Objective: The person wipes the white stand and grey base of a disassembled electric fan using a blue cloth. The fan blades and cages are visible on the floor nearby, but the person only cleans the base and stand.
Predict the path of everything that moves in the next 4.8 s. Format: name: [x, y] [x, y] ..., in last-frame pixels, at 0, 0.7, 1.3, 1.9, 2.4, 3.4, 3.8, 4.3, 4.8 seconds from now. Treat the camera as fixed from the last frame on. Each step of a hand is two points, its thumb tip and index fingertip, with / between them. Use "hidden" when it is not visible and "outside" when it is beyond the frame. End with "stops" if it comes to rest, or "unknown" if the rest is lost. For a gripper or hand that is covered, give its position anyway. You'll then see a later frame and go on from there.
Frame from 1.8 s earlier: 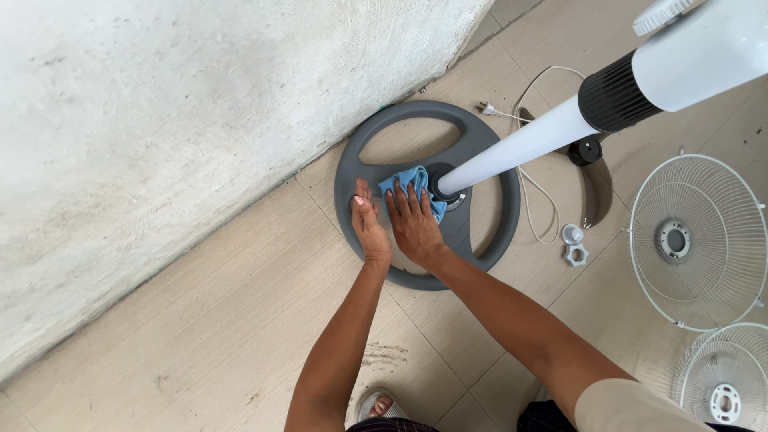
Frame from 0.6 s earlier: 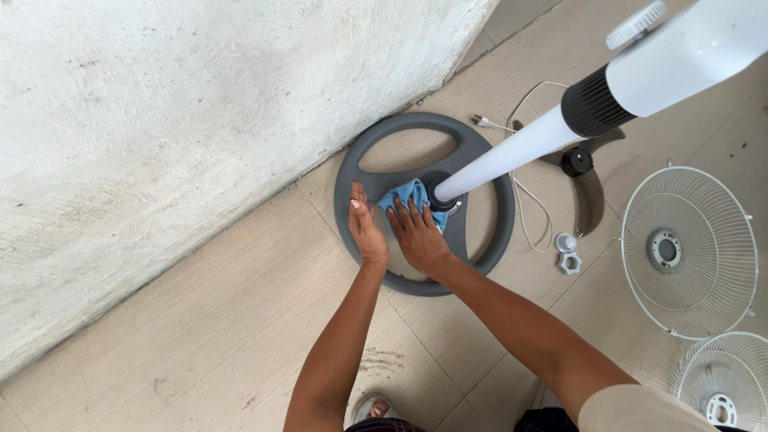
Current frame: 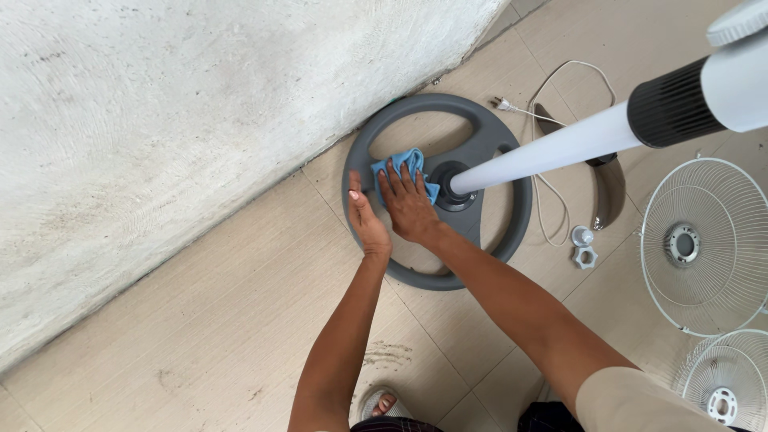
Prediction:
blue cloth: [404, 172] [366, 169] [416, 170] [378, 165] [402, 169] [379, 169] [362, 187] [384, 226] [419, 268]
left hand: [352, 192]/[353, 172] [339, 203]/[342, 177] [369, 196]/[372, 175] [346, 199]/[349, 176] [360, 199]/[360, 179] [340, 203]/[339, 181] [326, 209]/[326, 185] [363, 214]/[357, 189] [384, 218]/[376, 193]
right hand: [391, 205]/[383, 171] [364, 199]/[343, 171] [408, 200]/[399, 170] [356, 201]/[358, 164] [403, 203]/[387, 170] [351, 205]/[356, 166] [342, 235]/[337, 191] [365, 272]/[363, 241] [419, 305]/[400, 289]

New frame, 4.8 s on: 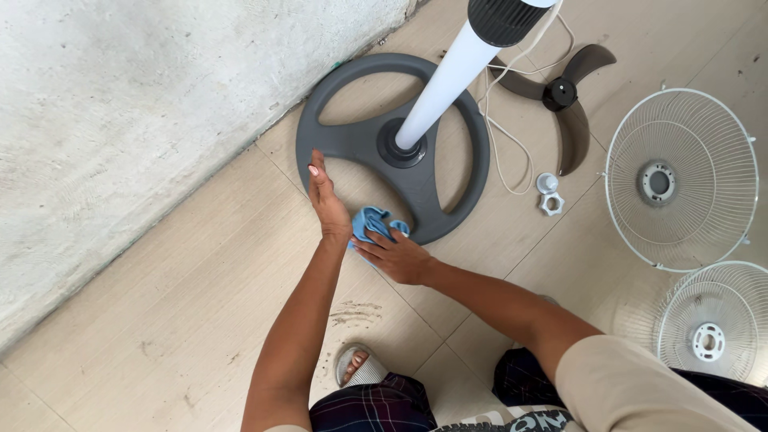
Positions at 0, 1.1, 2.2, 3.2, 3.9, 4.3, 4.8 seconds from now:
blue cloth: [376, 226] [413, 238] [318, 186] [344, 132] [421, 198] [429, 193] [430, 158]
left hand: [312, 169]/[315, 150] [298, 200]/[290, 192] [268, 196]/[272, 179] [324, 171]/[317, 152] [372, 155]/[361, 140] [395, 160]/[386, 143] [400, 153]/[383, 144]
right hand: [379, 261]/[358, 247] [423, 272]/[397, 263] [309, 236]/[285, 205] [340, 167]/[322, 139] [418, 233]/[404, 205] [409, 227]/[416, 190] [392, 192]/[412, 152]

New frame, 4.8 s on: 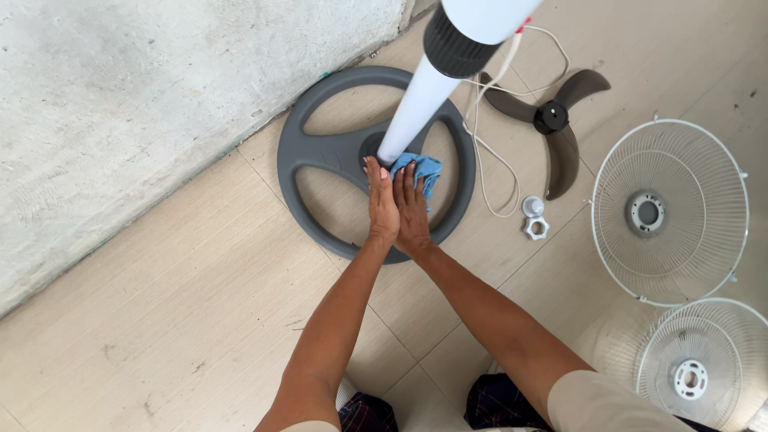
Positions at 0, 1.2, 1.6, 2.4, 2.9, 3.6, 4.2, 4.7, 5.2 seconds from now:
blue cloth: [416, 175] [423, 174] [423, 201] [385, 116] [369, 121] [428, 172] [409, 118] [388, 114] [431, 153]
left hand: [383, 171]/[369, 159] [383, 168]/[370, 157] [381, 168]/[371, 156] [388, 172]/[373, 158] [390, 173]/[374, 160] [396, 171]/[378, 158] [399, 175]/[381, 160] [395, 173]/[377, 157] [390, 165]/[377, 153]
right hand: [376, 207]/[398, 169] [415, 201]/[407, 169] [398, 225]/[410, 193] [401, 141]/[377, 137] [389, 149]/[365, 148] [413, 198]/[409, 166] [420, 143]/[399, 136] [397, 144]/[376, 133] [416, 176]/[415, 146]

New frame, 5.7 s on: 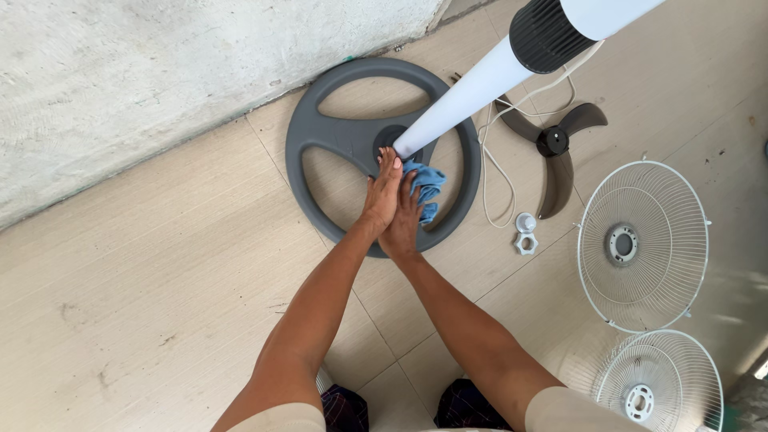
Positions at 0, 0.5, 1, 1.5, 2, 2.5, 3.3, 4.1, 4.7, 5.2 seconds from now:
blue cloth: [424, 188] [426, 174] [420, 108] [436, 154] [437, 194] [404, 173] [388, 167] [371, 125] [408, 221] [407, 232]
left hand: [396, 160]/[388, 147] [395, 162]/[384, 148] [399, 163]/[389, 147] [388, 160]/[384, 149] [417, 175]/[396, 163] [361, 159]/[364, 141] [351, 151]/[344, 132] [343, 149]/[341, 127] [388, 162]/[377, 141] [392, 166]/[380, 145]
right hand: [367, 210]/[401, 175] [406, 184]/[419, 157] [411, 135]/[399, 116] [415, 160]/[418, 140] [401, 207]/[417, 180] [381, 208]/[379, 176] [370, 201]/[362, 174] [350, 165]/[344, 123] [387, 249]/[388, 219] [380, 261]/[386, 231]

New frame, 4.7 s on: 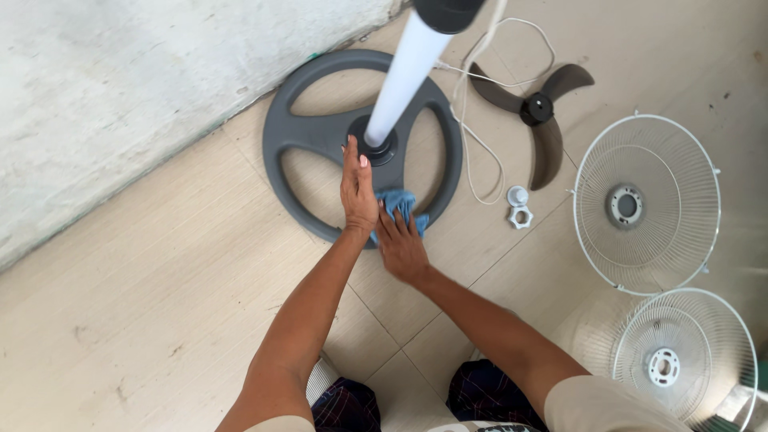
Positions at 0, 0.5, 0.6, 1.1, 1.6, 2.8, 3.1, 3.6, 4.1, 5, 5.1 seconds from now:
blue cloth: [398, 212] [400, 223] [401, 220] [398, 180] [405, 234] [396, 180] [389, 218] [382, 182] [404, 224] [458, 131] [453, 116]
left hand: [363, 158]/[352, 137] [368, 161]/[356, 141] [368, 161]/[357, 140] [362, 163]/[351, 143] [368, 164]/[356, 145] [362, 158]/[351, 138] [359, 160]/[347, 141] [359, 175]/[341, 157] [382, 178]/[356, 162] [416, 171]/[390, 157] [415, 169]/[388, 155]
right hand: [381, 244]/[377, 214] [377, 256]/[379, 225] [375, 253]/[377, 219] [373, 208]/[369, 174] [387, 264]/[382, 235] [374, 223]/[368, 188] [390, 264]/[367, 245] [402, 215]/[374, 207] [402, 268]/[387, 257] [456, 157]/[443, 130] [454, 140]/[440, 112]

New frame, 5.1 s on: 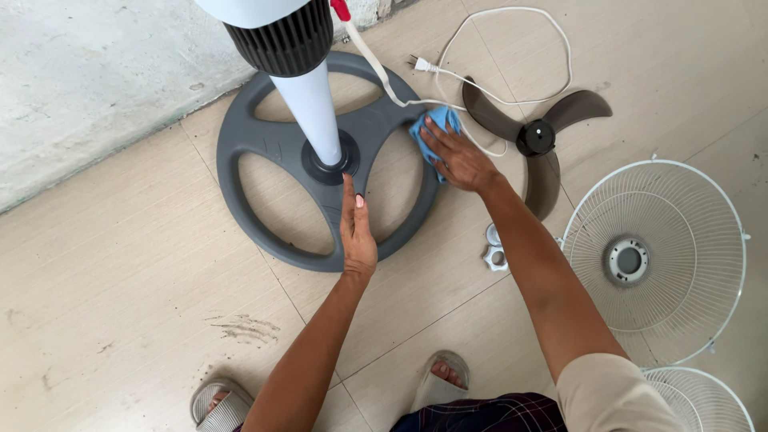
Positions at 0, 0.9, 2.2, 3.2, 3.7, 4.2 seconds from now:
blue cloth: [436, 134] [423, 208] [430, 135] [396, 260] [376, 236] [433, 174]
left hand: [358, 198]/[343, 175] [384, 201]/[372, 175] [396, 178]/[383, 161] [371, 204]/[359, 183] [348, 202]/[330, 175] [365, 197]/[345, 171]
right hand: [435, 161]/[421, 129] [402, 242]/[404, 206] [419, 166]/[412, 137] [386, 294]/[372, 275] [366, 273]/[351, 262] [432, 205]/[414, 180]

